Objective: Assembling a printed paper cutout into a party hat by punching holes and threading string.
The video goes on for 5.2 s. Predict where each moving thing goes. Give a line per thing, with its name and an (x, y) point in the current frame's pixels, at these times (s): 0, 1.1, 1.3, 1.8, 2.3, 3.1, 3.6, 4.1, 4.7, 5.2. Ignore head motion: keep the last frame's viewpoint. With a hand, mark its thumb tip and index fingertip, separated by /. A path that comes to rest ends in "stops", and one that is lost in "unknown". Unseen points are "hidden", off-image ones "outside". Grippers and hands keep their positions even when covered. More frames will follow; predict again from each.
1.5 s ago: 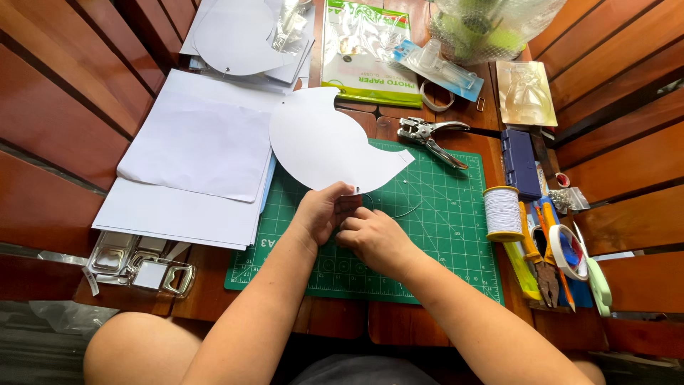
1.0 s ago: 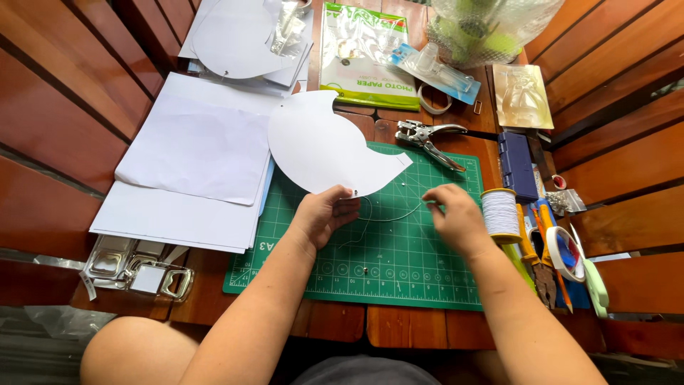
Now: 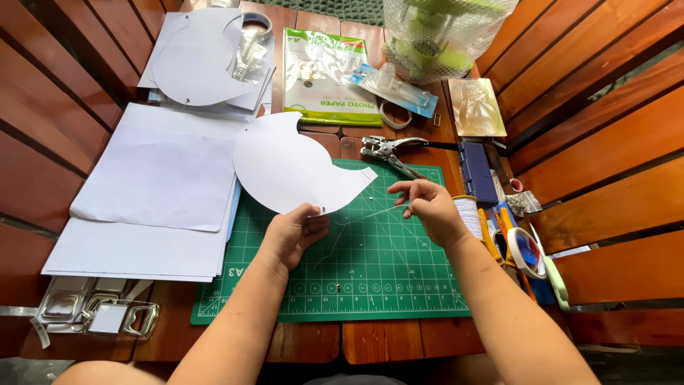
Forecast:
printed paper party hat cutout: (291, 170) (290, 171) (290, 171) (290, 170) (289, 171) (291, 173) (286, 174) (285, 171) (288, 172) (275, 156)
piece of thin white string: (363, 218) (330, 231) (342, 241) (323, 233) (322, 234) (347, 235) (320, 238) (312, 241) (338, 233) (320, 239)
left hand: (320, 209)/(322, 213) (326, 211)/(327, 215) (327, 211)/(328, 215) (321, 208)/(326, 214) (329, 205)/(331, 213) (334, 215)/(332, 219) (333, 213)/(334, 220) (330, 208)/(327, 212) (335, 210)/(330, 213) (330, 212)/(329, 219)
right hand: (410, 207)/(413, 210) (339, 213)/(333, 211) (331, 208)/(330, 206) (329, 210)/(328, 206) (330, 210)/(329, 205) (343, 214)/(349, 216) (332, 208)/(333, 213) (335, 212)/(334, 213) (342, 214)/(352, 217) (335, 211)/(334, 214)

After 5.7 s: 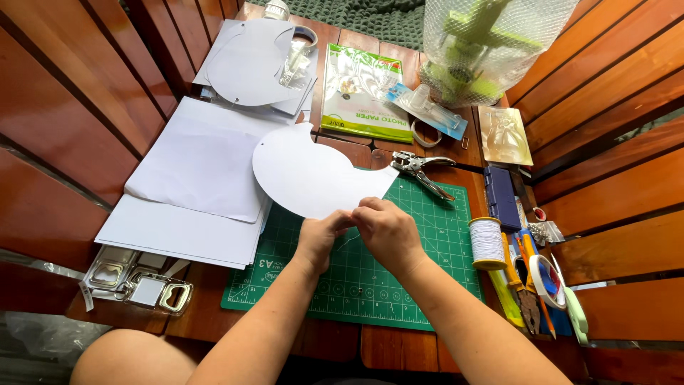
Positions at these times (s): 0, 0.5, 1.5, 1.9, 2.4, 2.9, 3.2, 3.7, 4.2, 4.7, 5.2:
printed paper party hat cutout: (311, 176) (312, 174) (306, 173) (299, 168) (309, 158) (327, 150) (331, 156) (338, 138) (320, 100) (304, 114) (332, 134)
piece of thin white string: (351, 238) (349, 237) (347, 237) (360, 235) (359, 236) (362, 232) (366, 229) (363, 229) (375, 215) (364, 210) hidden
metal hole punch eyelet pliers: (415, 167) (415, 167) (415, 167) (415, 167) (418, 164) (488, 156) (465, 177) (444, 185) (448, 175) (449, 173) (404, 209)
left hand: (355, 212)/(354, 215) (353, 212)/(352, 215) (359, 211)/(351, 207) (346, 204)/(334, 197) (356, 190)/(342, 184) (376, 176)/(364, 175) (381, 176)/(371, 177) (389, 184)/(373, 161) (386, 179)/(377, 168) (367, 168)/(360, 157) (370, 174)/(367, 188)
right hand: (354, 215)/(354, 218) (356, 215)/(351, 221) (349, 223)/(349, 226) (438, 182)/(445, 174) (436, 179)/(431, 156) (478, 171)/(482, 176) (454, 230)/(464, 209) (438, 247)/(447, 215) (440, 237)/(439, 198) (450, 233)/(439, 202) (407, 268)/(402, 233)

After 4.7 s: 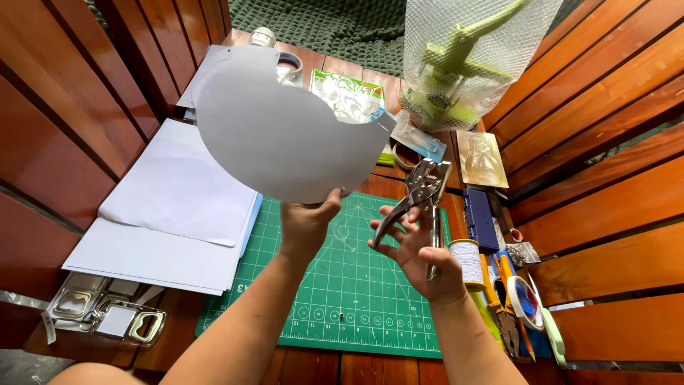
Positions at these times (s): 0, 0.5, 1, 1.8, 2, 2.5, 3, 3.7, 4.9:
printed paper party hat cutout: (283, 139) (311, 157) (313, 168) (314, 179) (314, 175) (313, 173) (311, 175) (307, 174) (306, 169)
metal hole punch eyelet pliers: (422, 197) (381, 232) (366, 232) (363, 234) (363, 233) (361, 232) (360, 229) (356, 224) (361, 242)
left hand: (345, 191)/(338, 181) (349, 197)/(346, 210) (351, 204)/(346, 216) (357, 206)/(349, 217) (357, 206)/(349, 216) (360, 200)/(349, 208) (359, 200)/(349, 212) (353, 199)/(342, 211) (363, 212)/(357, 205)
right hand: (424, 256)/(414, 225) (384, 290)/(379, 255) (376, 287)/(370, 259) (373, 279)/(369, 259) (374, 278)/(369, 259) (376, 274)/(369, 258) (376, 269)/(364, 254) (376, 253)/(366, 250) (366, 290)/(343, 259)

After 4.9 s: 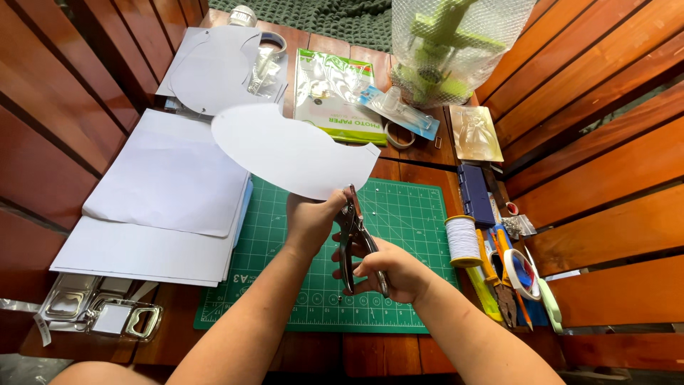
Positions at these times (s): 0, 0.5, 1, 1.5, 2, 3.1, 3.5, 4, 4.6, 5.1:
printed paper party hat cutout: (291, 155) (284, 148) (279, 142) (278, 132) (319, 141) (314, 123) (311, 128) (315, 145) (306, 153) (315, 152)
metal hole punch eyelet pliers: (352, 227) (353, 228) (356, 232) (354, 233) (345, 233) (334, 228) (330, 236) (330, 244) (330, 235) (324, 241)
left hand: (352, 197)/(346, 189) (346, 197)/(337, 180) (348, 198)/(338, 179) (344, 199)/(334, 183) (341, 194)/(334, 202) (332, 186)/(325, 192) (327, 189)/(319, 199) (329, 194)/(323, 201) (328, 181)/(317, 194) (337, 254)/(354, 267)
right hand: (359, 275)/(335, 245) (360, 279)/(336, 248) (361, 283)/(339, 254) (353, 278)/(334, 255) (358, 291)/(326, 263) (346, 280)/(307, 251) (346, 287)/(307, 267) (342, 304)/(310, 278) (344, 300)/(312, 279) (336, 305)/(304, 280)

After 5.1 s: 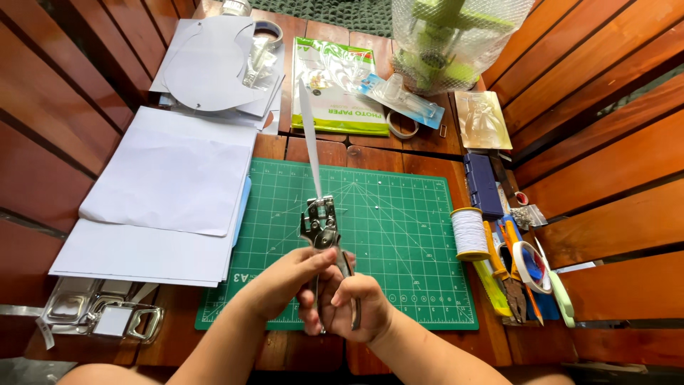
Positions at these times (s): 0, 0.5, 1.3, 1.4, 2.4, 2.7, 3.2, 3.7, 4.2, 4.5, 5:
printed paper party hat cutout: (311, 144) (306, 142) (328, 128) (329, 127) (311, 120) (320, 113) (323, 96) (342, 97) (301, 78) (279, 76) (295, 119)
piece of thin white string: hidden hidden (316, 211) (316, 211) hidden hidden hidden (333, 196) (335, 195) (323, 197) (332, 210)
metal hole punch eyelet pliers: (324, 236) (327, 232) (344, 221) (345, 219) (345, 221) (346, 204) (352, 181) (355, 194) (372, 206) (402, 183) (399, 176)
left hand: (337, 251)/(356, 263) (360, 250)/(355, 265) (364, 265)/(372, 258) (365, 264)/(372, 257) (376, 265)/(366, 260) (370, 243)/(364, 242) (376, 206)/(368, 217) (340, 123)/(336, 137) (304, 125)/(320, 126) (287, 139)/(303, 132) (304, 158)/(311, 157)
right hand: (337, 301)/(304, 277) (344, 286)/(304, 278) (350, 286)/(327, 259) (351, 286)/(332, 256) (340, 292)/(329, 252) (348, 275)/(339, 239) (348, 237)/(333, 228) (355, 235)/(343, 222) (365, 245)/(360, 198) (398, 218)/(411, 180) (395, 196)/(415, 173)

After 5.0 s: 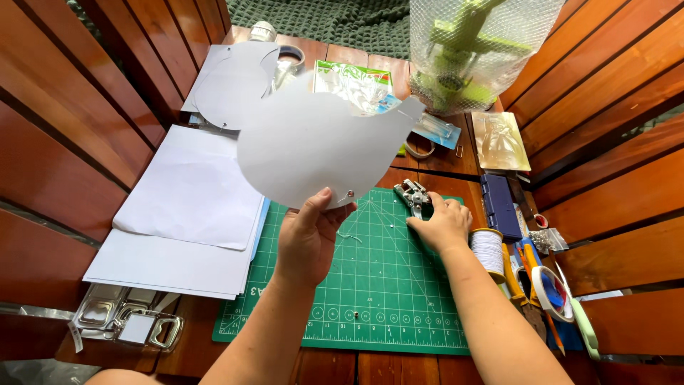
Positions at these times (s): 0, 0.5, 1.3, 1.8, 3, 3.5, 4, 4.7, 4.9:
printed paper party hat cutout: (315, 148) (243, 141) (337, 169) (372, 165) (377, 164) (359, 175) stops
piece of thin white string: (348, 235) (350, 236) (354, 215) (372, 235) (376, 232) (370, 232) (366, 235) (369, 230) (366, 235)
left hand: (323, 185)/(329, 184) (345, 193)/(340, 184) (276, 172)/(256, 180) (246, 202)/(266, 178) (349, 216)/(346, 196) (361, 203)/(353, 196) (359, 205)/(355, 197) (354, 206)/(354, 195) (354, 205)/(354, 192)
right hand: (410, 218)/(430, 195) (373, 204)/(371, 183) (416, 189)/(424, 181) (457, 183)/(465, 179) (415, 209)/(422, 196) (397, 214)/(404, 211) (386, 218)/(394, 219) (392, 218)/(396, 214) (392, 216)/(398, 211)

